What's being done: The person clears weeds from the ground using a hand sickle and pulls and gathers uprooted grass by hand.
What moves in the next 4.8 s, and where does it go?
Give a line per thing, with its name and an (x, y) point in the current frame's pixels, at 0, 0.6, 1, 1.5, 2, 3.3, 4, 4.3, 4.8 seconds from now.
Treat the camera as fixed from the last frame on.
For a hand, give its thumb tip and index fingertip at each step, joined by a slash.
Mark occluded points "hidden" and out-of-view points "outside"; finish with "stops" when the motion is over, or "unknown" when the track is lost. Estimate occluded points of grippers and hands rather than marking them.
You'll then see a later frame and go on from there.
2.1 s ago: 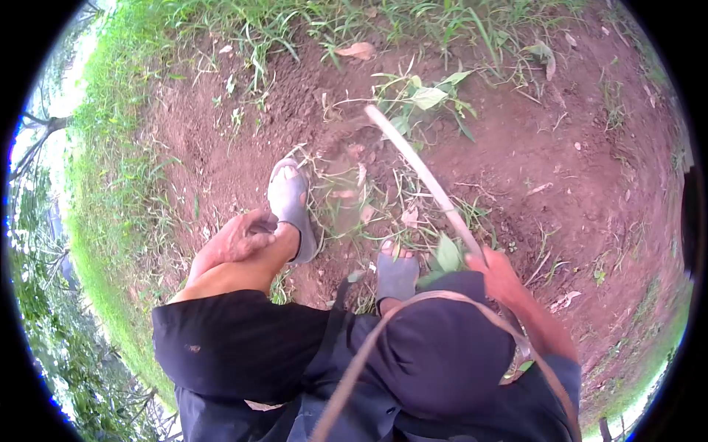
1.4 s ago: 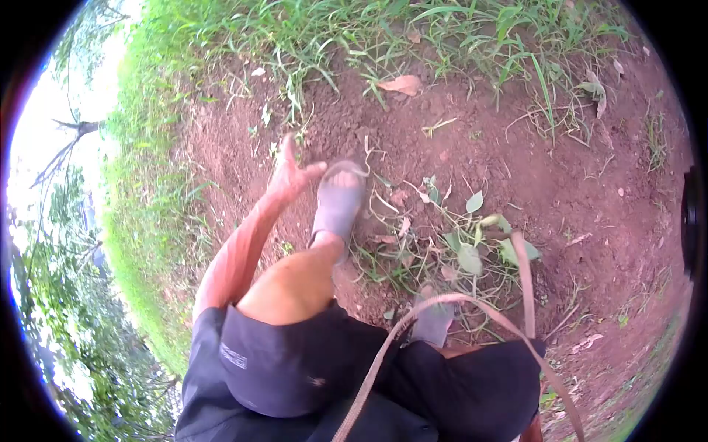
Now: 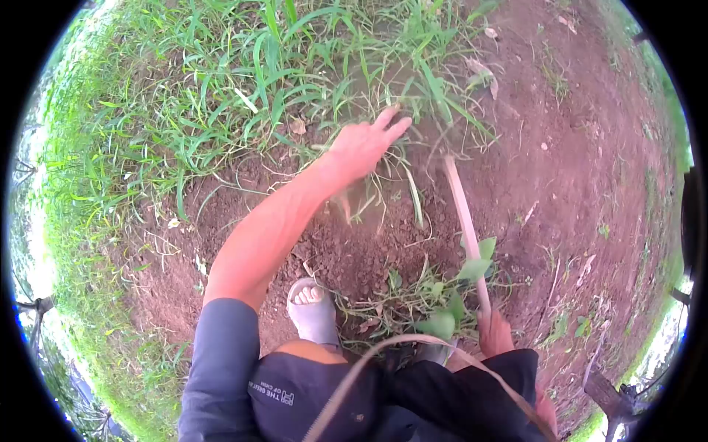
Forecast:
wooden-handled sickle: (469, 234) (454, 243) (430, 181) (374, 175) (364, 161) (326, 146) (259, 164) (308, 198) (219, 187)
bunch of uprooted grass: (371, 94) (307, 168) (292, 168) (251, 181) (255, 155) (241, 139) (190, 184) (195, 222) (171, 186)
broad-leaved green sprig: (470, 271) (448, 339) (424, 289) (387, 268) (370, 221) (339, 232) (270, 255) (368, 274) (224, 234)
left hand: (374, 147)/(395, 125) (334, 223)/(317, 217) (310, 215)/(306, 206) (277, 214)/(270, 211) (245, 152)/(257, 112) (229, 125)/(221, 115) (176, 189)/(170, 161) (199, 229)/(187, 232) (154, 182)/(156, 153)
right hand: (478, 318)/(484, 313) (479, 319)/(481, 316) (461, 255)/(471, 256) (420, 229)/(437, 232) (412, 220)/(426, 222) (364, 212)/(383, 222) (282, 205)/(303, 201) (383, 270)/(392, 260) (227, 206)/(251, 212)

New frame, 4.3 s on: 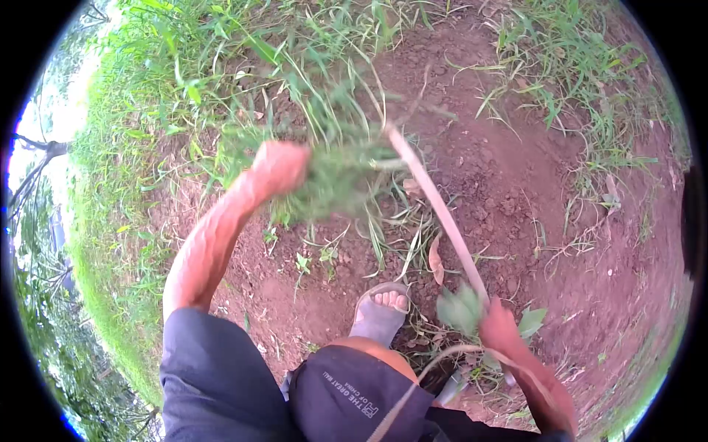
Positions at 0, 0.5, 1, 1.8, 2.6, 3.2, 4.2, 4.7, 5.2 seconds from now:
wooden-handled sickle: (441, 210) (379, 154) (487, 202) (475, 162) (533, 275) (447, 271) (589, 257) (577, 265) (573, 302)
bunch of uprooted grass: (321, 171) (305, 111) (338, 174) (359, 133) (358, 192) (268, 168) (420, 239) (326, 236) hidden
broad-leaved green sprig: (459, 309) (358, 208) (487, 352) (440, 344) (521, 347) (458, 363) (578, 308) (570, 334) (547, 383)
left hand: (312, 176)/(293, 171) (278, 92)/(300, 61) (321, 182)/(325, 171) (349, 132)/(343, 128) (364, 252)/(371, 230) (260, 184)/(243, 164) (375, 255)/(386, 226) (313, 293)/(303, 278) (474, 341)/(467, 319)
right hand: (476, 315)/(484, 308) (384, 184)/(400, 202) (498, 305)/(505, 309) (478, 263)/(483, 272) (517, 348)/(524, 346) (477, 366)/(494, 363) (565, 305)/(553, 308) (548, 349)/(550, 342) (541, 375)/(542, 372)

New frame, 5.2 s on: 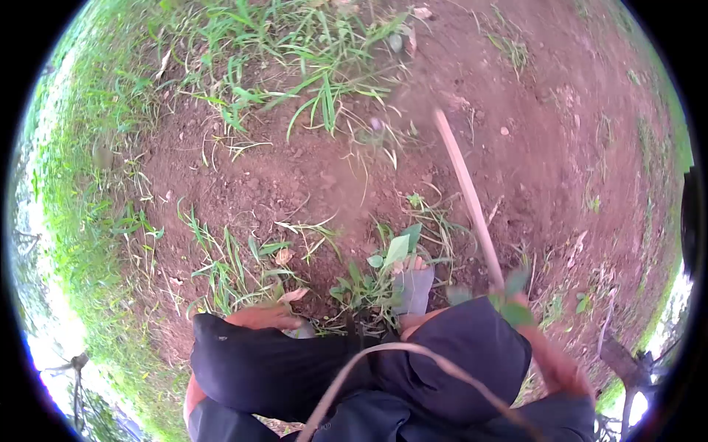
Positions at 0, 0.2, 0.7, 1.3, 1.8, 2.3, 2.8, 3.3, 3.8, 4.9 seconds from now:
wooden-handled sickle: (471, 201) (445, 119) (475, 174) (466, 60) (431, 179) (403, 165) (381, 68) (391, 85) (397, 163) (267, 66)
bunch of uprooted grass: hidden (339, 53) (339, 53) (339, 53) (341, 109) (298, 80) (245, 106) (242, 78) (244, 108) (231, 143)
broad-leaved green sprig: (507, 301) (429, 166) (432, 245) (402, 113) (420, 294) (407, 254) (357, 171) (376, 242) (420, 268) (273, 153)
left hand: (303, 334)/(306, 315) (320, 309)/(318, 301) (351, 349)/(360, 317) (367, 263)/(372, 246) (352, 231)/(367, 209) (297, 116)/(304, 108) (228, 104)/(221, 111) (277, 122)/(277, 87) (256, 142)/(256, 131) (208, 167)/(210, 154)
right hand: (489, 299)/(493, 292) (448, 153)/(445, 167) (498, 266)/(497, 273) (462, 81)/(460, 102) (452, 281)/(457, 278) (435, 260)/(442, 255) (395, 135)/(404, 136) (410, 169)/(424, 176) (439, 256)/(452, 251) (291, 95)/(311, 111)

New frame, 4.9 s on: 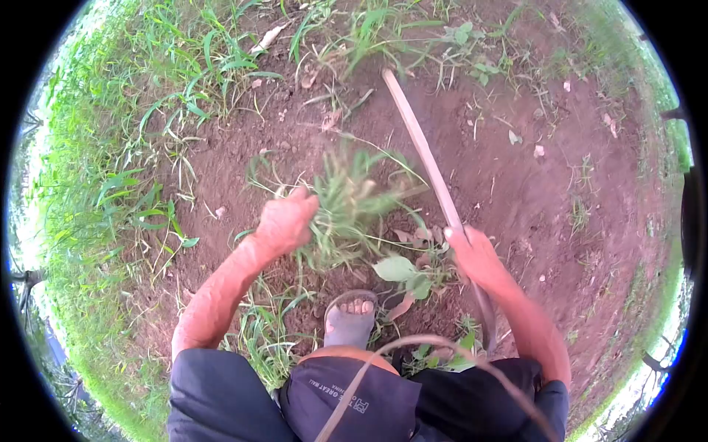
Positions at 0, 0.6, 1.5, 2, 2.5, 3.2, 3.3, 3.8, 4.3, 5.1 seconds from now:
wooden-handled sickle: (433, 171) (431, 142) (409, 184) (523, 171) (495, 222) (584, 242) (568, 250) (537, 300) (581, 269) (553, 254)
bunch of uprooted grass: (337, 210) (382, 81) (297, 147) (408, 202) (385, 206) (407, 208) (412, 202) (422, 229) (467, 250) (500, 253)
broad-leaved green sprig: (407, 273) (388, 239) (436, 258) (474, 247) (462, 315) (567, 233) (559, 259) (509, 345) (551, 275) (529, 325)
left hand: (303, 227)/(310, 211) (367, 74)/(400, 49) (261, 138)/(263, 124) (395, 230)/(408, 215) (375, 229)/(390, 217) (407, 225)/(418, 207) (418, 226)/(427, 206) (449, 265)/(449, 246) (526, 299)/(518, 274) (519, 259)/(522, 250)
right hand: (452, 233)/(457, 251) (432, 207)/(446, 212) (461, 267)/(469, 265) (522, 205)/(521, 224) (496, 316)/(499, 308) (566, 258)/(559, 266) (544, 282)/(545, 282) (513, 365)/(511, 363) (572, 286)/(565, 291) (534, 323)/(530, 319)

